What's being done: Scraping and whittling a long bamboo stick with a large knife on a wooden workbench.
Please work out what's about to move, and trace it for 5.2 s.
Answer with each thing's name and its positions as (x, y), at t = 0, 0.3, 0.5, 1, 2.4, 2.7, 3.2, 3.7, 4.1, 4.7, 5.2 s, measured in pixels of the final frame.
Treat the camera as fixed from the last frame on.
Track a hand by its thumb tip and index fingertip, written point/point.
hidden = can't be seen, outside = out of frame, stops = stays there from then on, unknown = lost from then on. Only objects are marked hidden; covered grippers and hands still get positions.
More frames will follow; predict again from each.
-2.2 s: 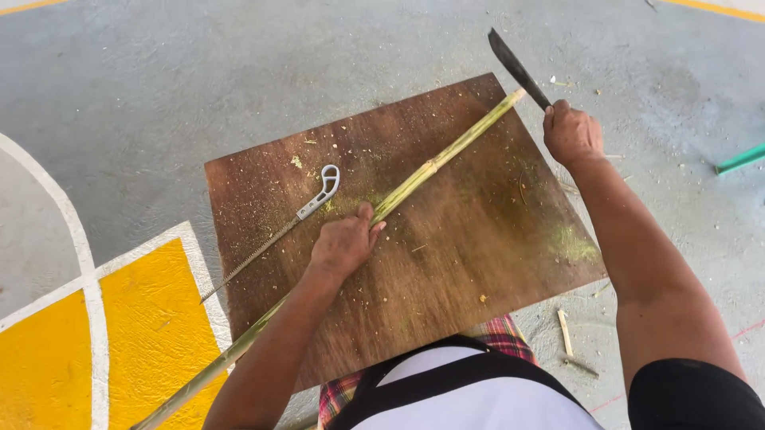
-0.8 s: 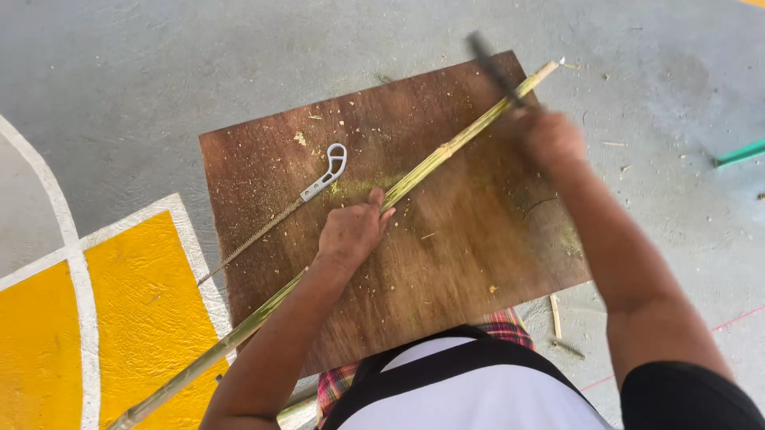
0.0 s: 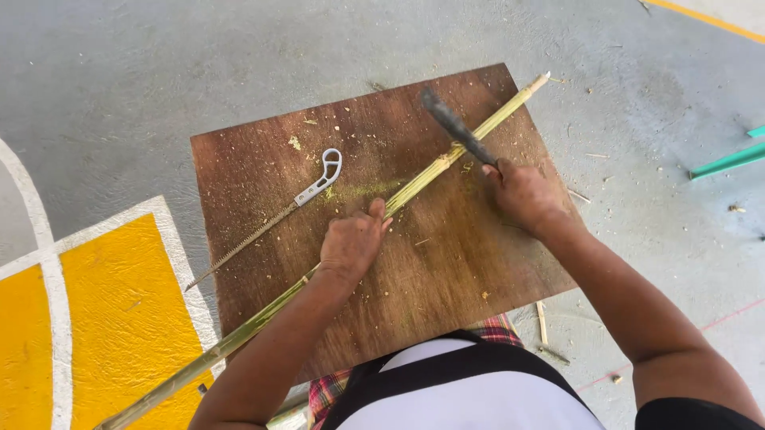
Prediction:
long green bamboo stick: (329, 260) (325, 267) (322, 269) (322, 270) (322, 264) (320, 260) (328, 248) (333, 248) (333, 246) (331, 242) (319, 249)
large dark knife (machete): (472, 143) (485, 145) (483, 145) (520, 95) (521, 109) (453, 151) (465, 146) (445, 150) (475, 136) (471, 128) (533, 93)
left hand: (366, 221)/(369, 211) (368, 219)/(370, 210) (379, 222)/(371, 214) (383, 224)/(371, 214) (378, 224)/(368, 212) (383, 221)/(366, 213) (383, 215)/(366, 212) (383, 217)/(368, 214) (380, 218)/(365, 212) (383, 213)/(364, 215) (381, 210)/(367, 213)
right hand: (491, 163)/(504, 168) (493, 162)/(508, 166) (489, 164)/(501, 172) (529, 113)/(541, 128) (522, 130)/(532, 139) (466, 169)/(478, 166) (486, 160)/(498, 162) (469, 172)/(473, 166) (507, 161)/(509, 156) (479, 144)/(490, 148) (538, 112)/(549, 120)

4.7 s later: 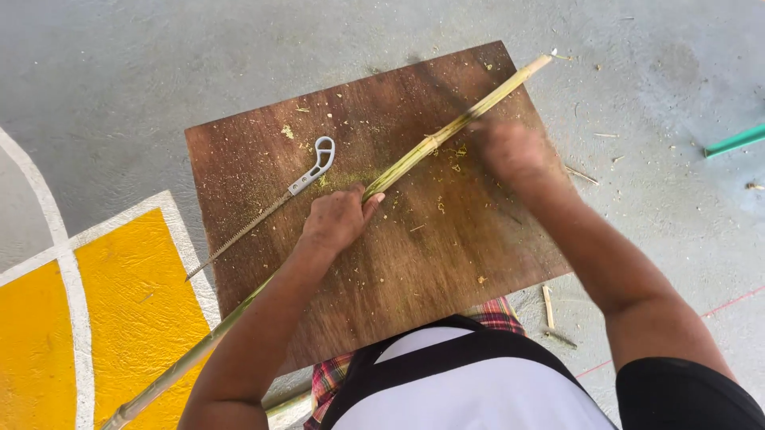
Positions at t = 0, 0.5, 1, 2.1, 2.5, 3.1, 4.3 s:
long green bamboo stick: (327, 229) (316, 237) (319, 231) (318, 232) (323, 227) (310, 262) (310, 263)
large dark knife (machete): (466, 110) (530, 71) (537, 79) (492, 126) (548, 95) (525, 108) (465, 139)
left hand: (378, 200)/(360, 202) (376, 196)/(363, 200) (377, 194)/(364, 196) (374, 197)/(361, 199) (374, 201)/(362, 201) (377, 217)/(373, 192) (376, 222)/(377, 190)
right hand: (474, 127)/(486, 130) (535, 91)/(548, 99) (541, 102)/(548, 112) (503, 150)/(513, 159) (551, 124)/(561, 140) (542, 134)/(545, 137) (498, 169)/(496, 153)

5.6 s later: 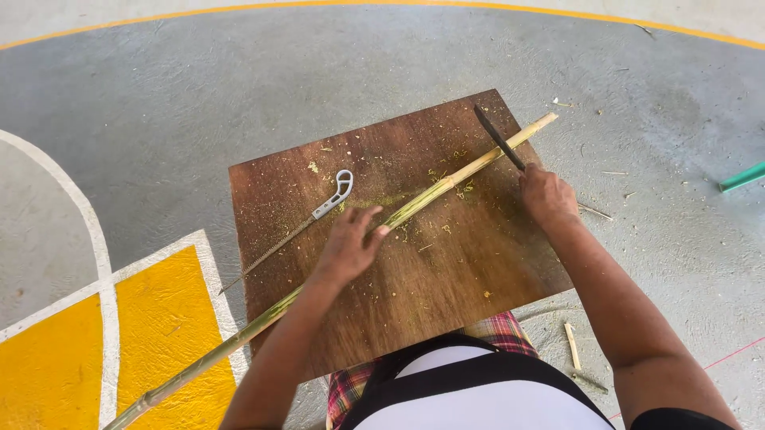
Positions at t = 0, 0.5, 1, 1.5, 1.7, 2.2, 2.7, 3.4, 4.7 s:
long green bamboo stick: (335, 265) (326, 278) (333, 265) (337, 257) (347, 255) (358, 268) (376, 266) (373, 267) (362, 272)
large dark knife (machete): (508, 150) (510, 152) (511, 146) (510, 144) (510, 144) (524, 135) (557, 143) (508, 138) (489, 138)
left hand: (387, 232)/(381, 207) (298, 315)/(300, 285) (314, 284)/(309, 269) (319, 256)/(335, 275) (338, 268)/(334, 288) (353, 287)/(332, 284) (371, 285)/(354, 271) (372, 282)/(356, 267) outside
right hand: (522, 174)/(532, 179) (519, 170)/(531, 176) (521, 166)/(533, 170) (517, 165)/(529, 169) (518, 165)/(531, 172) (535, 160)/(548, 167) (553, 164)/(551, 185) (472, 160)/(484, 159) (469, 163)/(484, 170)

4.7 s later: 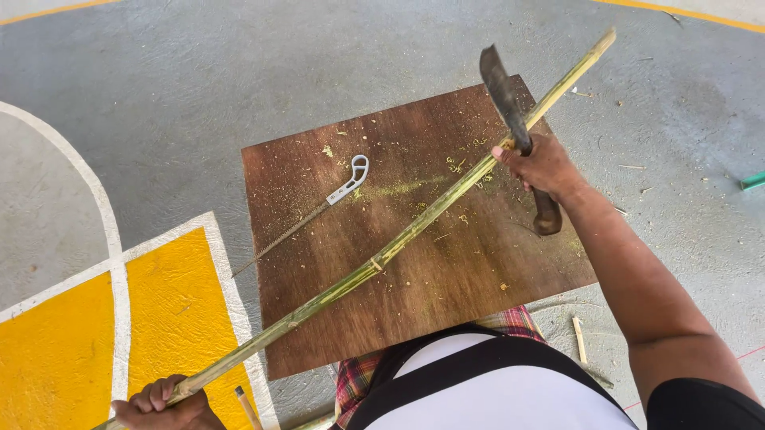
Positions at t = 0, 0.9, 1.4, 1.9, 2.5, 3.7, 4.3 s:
long green bamboo stick: (377, 263) (382, 244) (366, 232) (363, 259) (372, 247) (361, 252) (364, 244)
large dark knife (machete): (518, 129) (527, 122) (568, 95) (540, 99) (493, 125) (537, 134) (552, 122)
left hand: (115, 408)/(149, 414) (31, 412)/outside (15, 384)/(24, 418) (90, 382)/(80, 409) (6, 417)/(69, 427) (16, 403)/(40, 424) (15, 405)/(51, 421)
right hand: (495, 154)/(510, 162) (535, 134)/(548, 144) (577, 109)/(585, 116) (557, 112)/(566, 123) (530, 132)/(526, 124) (559, 156)/(564, 156) (564, 142)/(573, 156)

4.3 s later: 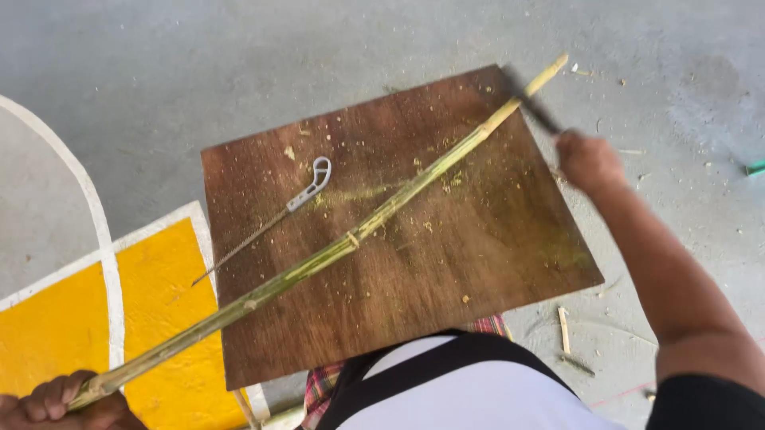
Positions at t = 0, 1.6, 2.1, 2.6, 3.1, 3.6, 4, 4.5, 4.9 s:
long green bamboo stick: (349, 241) (351, 244) (361, 239) (378, 230) (381, 223) (403, 215) (415, 218) (387, 231) (356, 223)
large dark knife (machete): (541, 117) (513, 145) (503, 156) (527, 130) (503, 159) (523, 155) (555, 149) (532, 156) (537, 157)
left hand: (11, 406)/(42, 421) (59, 403)/(80, 424) unknown
right hand: (552, 141)/(565, 154) (542, 158)/(557, 168) (535, 168)/(546, 164) (544, 148)/(559, 161) (514, 183)/(529, 184) (523, 179)/(536, 187) (551, 177)/(563, 176) (545, 190)/(547, 180) (532, 182)/(561, 177)

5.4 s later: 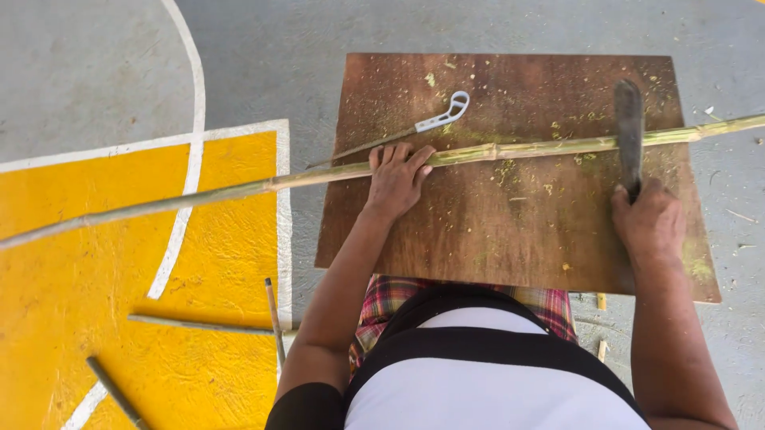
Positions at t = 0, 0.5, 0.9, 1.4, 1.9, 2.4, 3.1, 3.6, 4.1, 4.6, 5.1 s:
long green bamboo stick: (436, 159) (449, 157) (464, 151) (529, 154) (437, 174) (437, 169) (477, 164) (479, 164) (475, 165) (476, 168) (470, 164)
large dark knife (machete): (631, 161) (614, 146) (620, 143) (647, 207) (647, 207) (606, 177) (561, 178) (627, 170) (621, 177) (618, 182) (628, 176)
left hand: (426, 169)/(432, 147) (428, 165)/(443, 148) (424, 166)/(438, 149) (424, 175)/(433, 158) (411, 184)/(421, 165) (413, 183)/(428, 162) (367, 183)/(382, 161) (364, 183)/(380, 159) (374, 176)/(377, 159) (375, 174)/(377, 161) (390, 176)/(391, 158)
right hand: (619, 190)/(644, 198) (584, 181)/(622, 137) (596, 182)/(614, 143) (438, 113)/(397, 80) (503, 151)/(503, 100) (589, 225)/(636, 189) (557, 227)/(575, 199) (614, 227)/(629, 194) (605, 231)/(627, 201) (601, 233)/(623, 203) (606, 229)/(631, 200)

